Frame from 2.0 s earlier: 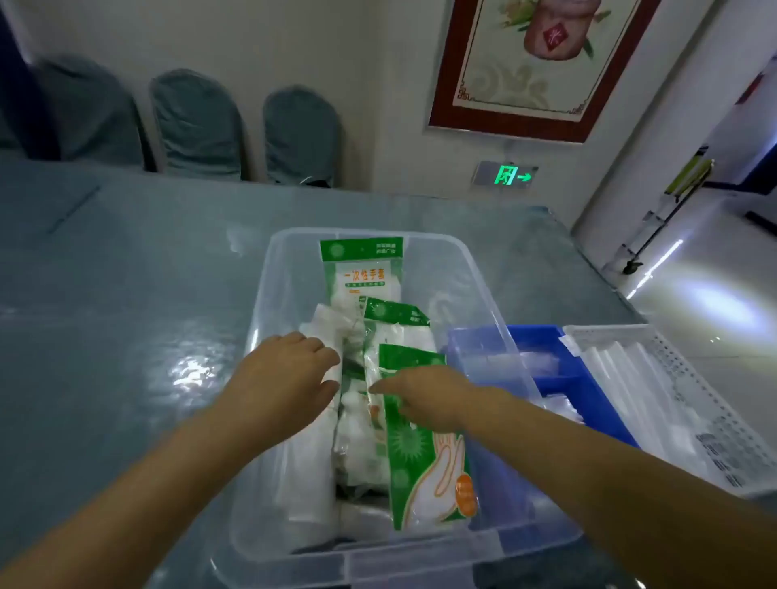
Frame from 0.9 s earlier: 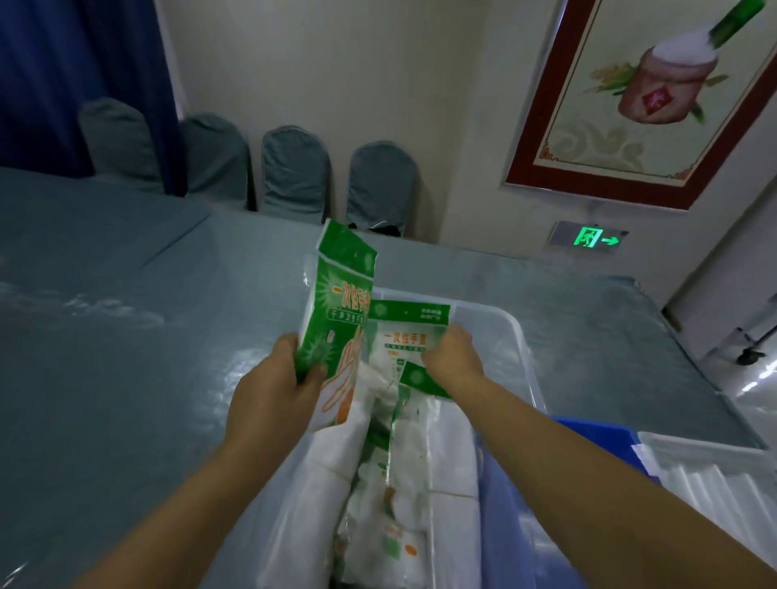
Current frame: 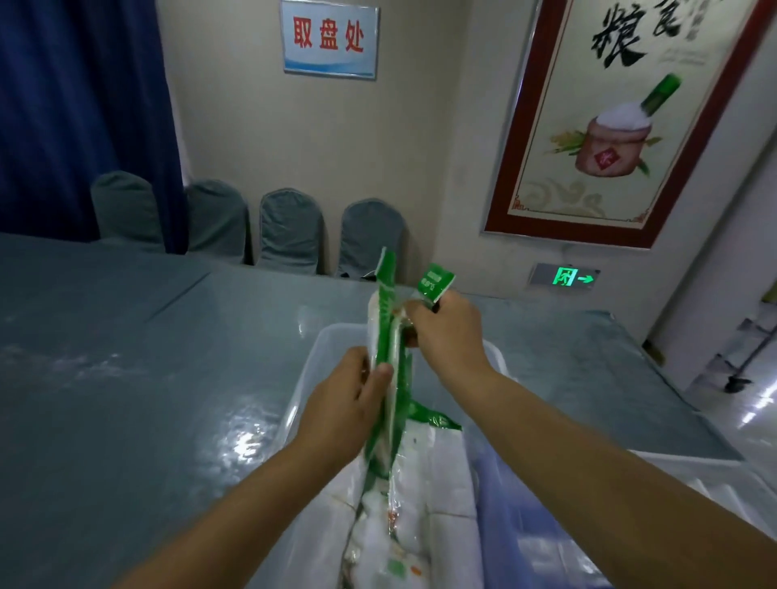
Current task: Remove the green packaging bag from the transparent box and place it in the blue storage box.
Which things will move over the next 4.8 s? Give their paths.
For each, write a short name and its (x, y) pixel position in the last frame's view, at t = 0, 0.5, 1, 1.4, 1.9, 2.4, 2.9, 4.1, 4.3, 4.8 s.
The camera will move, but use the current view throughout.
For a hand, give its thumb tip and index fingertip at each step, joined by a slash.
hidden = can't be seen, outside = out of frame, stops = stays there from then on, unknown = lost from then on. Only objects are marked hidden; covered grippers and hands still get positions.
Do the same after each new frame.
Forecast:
green disposable glove pack: (381, 358) (449, 352) (574, 346) (661, 381) (626, 383) (541, 411) (539, 462) (549, 456) (565, 461) (565, 461)
green disposable glove pack: (404, 346) (435, 256) (551, 288) (616, 306) (675, 322) (542, 359) (512, 430) (563, 425) stops
folded translucent plastic bags: (559, 490) (559, 490) (559, 490) (559, 490) (563, 489) (559, 503) (571, 508) stops
left hand: (391, 363)/(390, 364) (431, 356)/(425, 345) (565, 349)/(576, 336) (623, 430)/(599, 425) (583, 488)/(550, 459) (577, 494)/(553, 486) (578, 548)/(588, 524) (548, 466)/(549, 462) (570, 408)/(568, 404) (415, 429)/(408, 415)
right hand: (406, 305)/(409, 318) (460, 343)/(488, 306) (604, 393)/(601, 379) (713, 420)/(722, 404) (677, 416)/(689, 406) (601, 424)/(594, 405) (585, 457)/(575, 439) (607, 469)/(598, 460) (621, 414)/(608, 419) (516, 419)/(502, 426)

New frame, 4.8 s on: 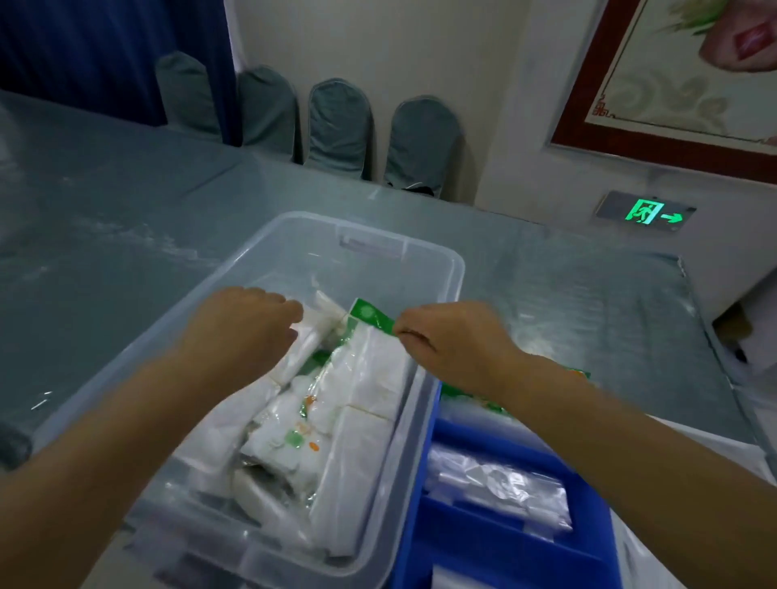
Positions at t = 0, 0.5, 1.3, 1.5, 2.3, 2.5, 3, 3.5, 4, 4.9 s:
green disposable glove pack: (474, 398) (474, 398) (474, 398) (474, 398) (474, 398) (474, 398) (541, 410) (535, 406) (529, 400) (524, 393)
green disposable glove pack: (348, 362) (349, 343) (357, 299) (390, 302) (597, 310) (568, 305) (536, 330) (528, 372) stops
folded translucent plastic bags: (492, 421) (492, 421) (492, 421) (492, 421) (492, 421) (492, 421) (492, 421) (492, 421) (492, 421) (511, 438)
left hand: (300, 315)/(307, 302) (204, 375)/(202, 372) (339, 266)/(358, 188) (407, 238)/(415, 214) (533, 368)/(537, 352) (523, 384)/(526, 357) (516, 411)/(520, 402) (528, 391)/(530, 374) (522, 367)/(520, 352) (512, 424)/(517, 417)
right hand: (402, 323)/(398, 331) (321, 381)/(320, 378) (383, 295)/(364, 269) (441, 298)/(433, 255) (662, 333)/(665, 335) (634, 326)/(637, 333) (590, 336)/(590, 335) (563, 390)/(548, 381) (577, 372)/(572, 369) (562, 432)/(560, 406)

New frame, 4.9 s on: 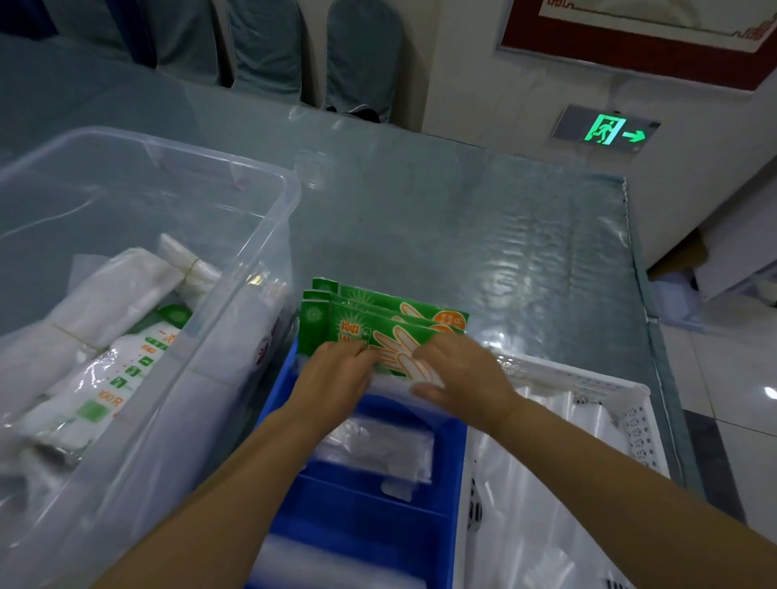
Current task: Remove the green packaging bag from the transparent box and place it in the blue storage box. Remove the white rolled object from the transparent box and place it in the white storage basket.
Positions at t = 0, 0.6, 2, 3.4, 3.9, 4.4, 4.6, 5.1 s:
white rolled bag bundle with rubber band: (209, 386) (209, 386) (197, 387) outside outside outside outside outside
white rolled bag bundle with rubber band: (73, 334) (73, 334) (73, 334) (73, 334) (60, 351) (59, 358) (5, 334) outside
left hand: (366, 378)/(373, 370) (336, 397)/(354, 379) outside outside outside outside outside outside
right hand: (413, 386)/(416, 356) (439, 409)/(428, 386) (68, 353)/(69, 346) (31, 216)/(4, 170) (29, 308)/(109, 302) (13, 303)/(73, 302) outside/(7, 250) outside

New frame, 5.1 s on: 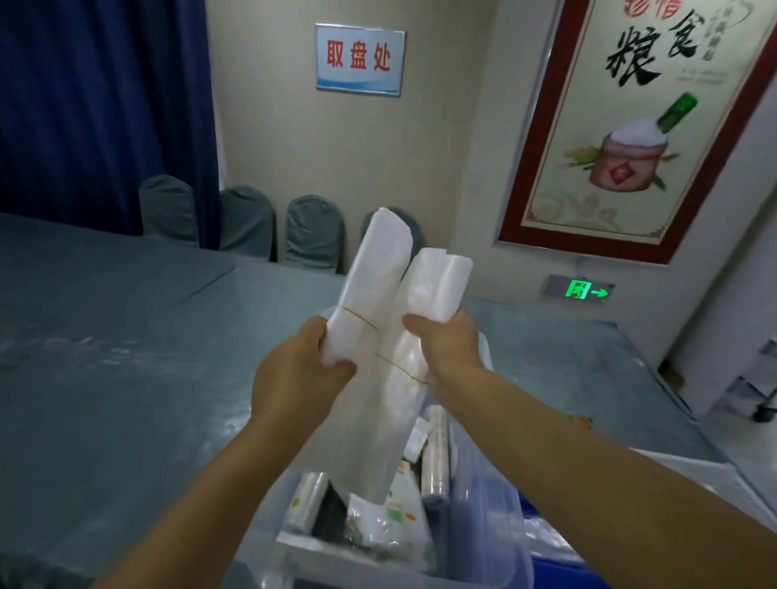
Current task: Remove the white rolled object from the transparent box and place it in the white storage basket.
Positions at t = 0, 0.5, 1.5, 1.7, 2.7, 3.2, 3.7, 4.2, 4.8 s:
white rolled bag bundle with rubber band: (354, 340) (566, 381) outside outside outside outside outside outside (731, 559)
white rolled bag bundle with rubber band: (403, 370) (694, 412) outside outside outside outside outside outside outside
loose stack of white plastic bags: (702, 547) (702, 547) (702, 547) (702, 547) (702, 547) (702, 547) (702, 547) (758, 576) outside
left hand: (351, 357)/(330, 349) (573, 406)/(553, 373) outside outside/(774, 566) outside outside outside outside/(752, 587) (666, 563)/(670, 555)
right hand: (396, 316)/(416, 311) (692, 363)/(711, 359) outside outside outside outside outside outside outside

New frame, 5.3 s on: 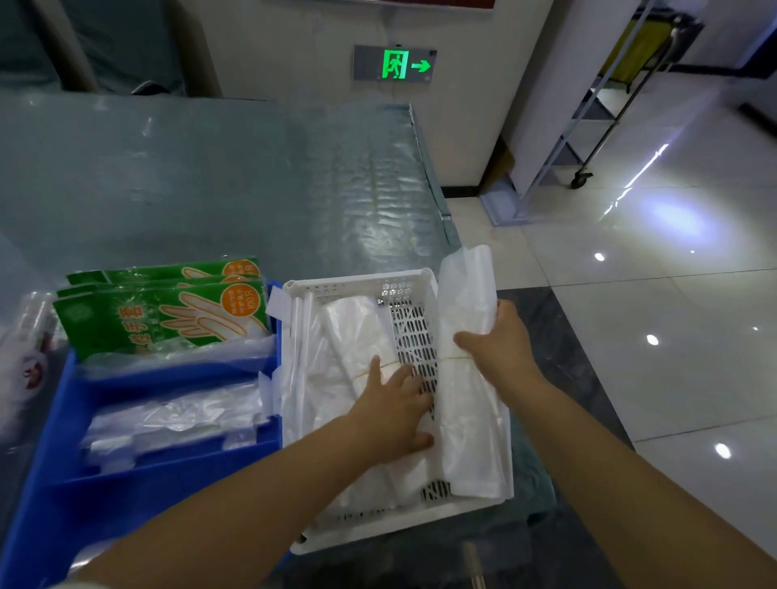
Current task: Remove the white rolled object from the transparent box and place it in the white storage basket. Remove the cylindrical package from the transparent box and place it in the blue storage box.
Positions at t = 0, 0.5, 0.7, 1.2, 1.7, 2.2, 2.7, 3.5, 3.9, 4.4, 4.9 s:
white rolled bag bundle with rubber band: (370, 376) (359, 389) (371, 388) (360, 320) (360, 320) (360, 320) (360, 320) (360, 320) (360, 320) hidden hidden
white rolled bag bundle with rubber band: (470, 370) (419, 383) (423, 382) (419, 351) (419, 351) (419, 351) (419, 351) (419, 351) (419, 351) (419, 351) hidden
loose stack of white plastic bags: (316, 395) (316, 395) (316, 395) (296, 405) (337, 389) (401, 390) (348, 402) (368, 420) (370, 414) (389, 307) (389, 307)
left hand: (429, 436)/(431, 389) (367, 402)/(367, 362) (369, 399)/(371, 374) (247, 382)/(243, 359) (244, 373)/(251, 352) (291, 361)/(302, 351) (316, 365)/(299, 327) (361, 438)/(348, 377) (335, 482)/(353, 432) (181, 413)/(196, 385) outside
right hand: (455, 333)/(479, 308) (404, 376)/(410, 327) (409, 380)/(406, 347) (270, 380)/(306, 357) (346, 342)/(338, 338) (438, 336)/(436, 336) (369, 358)/(373, 339) (329, 371)/(318, 333) (346, 380)/(340, 342) (266, 358)/(256, 347) outside

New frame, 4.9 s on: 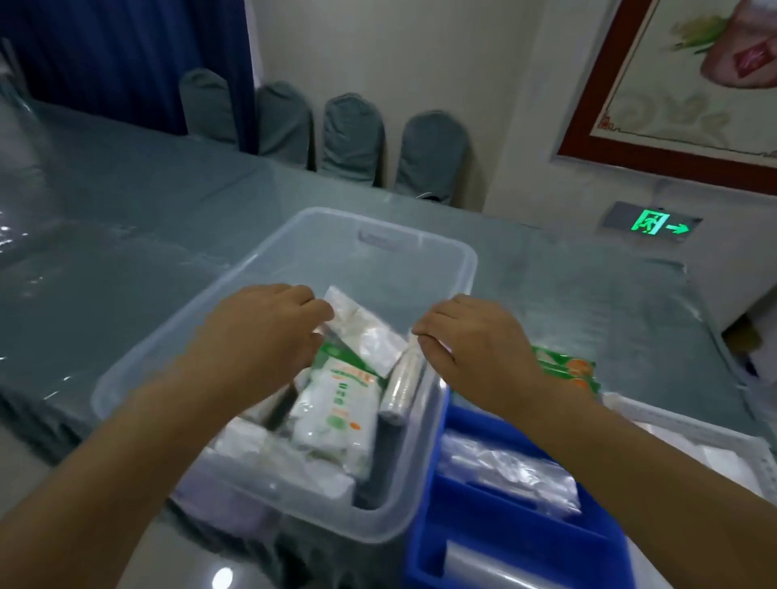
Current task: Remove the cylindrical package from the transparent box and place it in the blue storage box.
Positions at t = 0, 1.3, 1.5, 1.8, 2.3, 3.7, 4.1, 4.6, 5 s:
white cylindrical package with brown label: hidden hidden (306, 386) (280, 288) (193, 218) (425, 346) (471, 378) stops
white cylindrical package with brown label: (267, 404) (267, 404) (267, 404) (267, 404) (267, 404) (543, 399) (523, 550) (548, 562) (548, 562)
clear plastic bag roll: (498, 573) (498, 573) (498, 573) (498, 573) (498, 573) (498, 573) (498, 573) (515, 586) (524, 550)
white packet with green and orange print: (338, 407) (375, 444) (377, 421) (365, 428) (365, 428) (365, 428) hidden hidden hidden
left hand: (316, 338)/(315, 329) (220, 353)/(215, 347) (222, 355)/(218, 347) (232, 328)/(241, 281) (167, 278)/(165, 245) (396, 419)/(388, 362) (449, 441)/(426, 391) (449, 437)/(419, 383) (450, 436)/(420, 389)
right hand: (427, 327)/(426, 337) (295, 387)/(318, 353) (275, 353)/(303, 328) (286, 228)/(304, 225) (290, 205)/(286, 215) (567, 458)/(586, 401) outside/(543, 557) (477, 574)/(459, 546) (483, 581)/(490, 541)

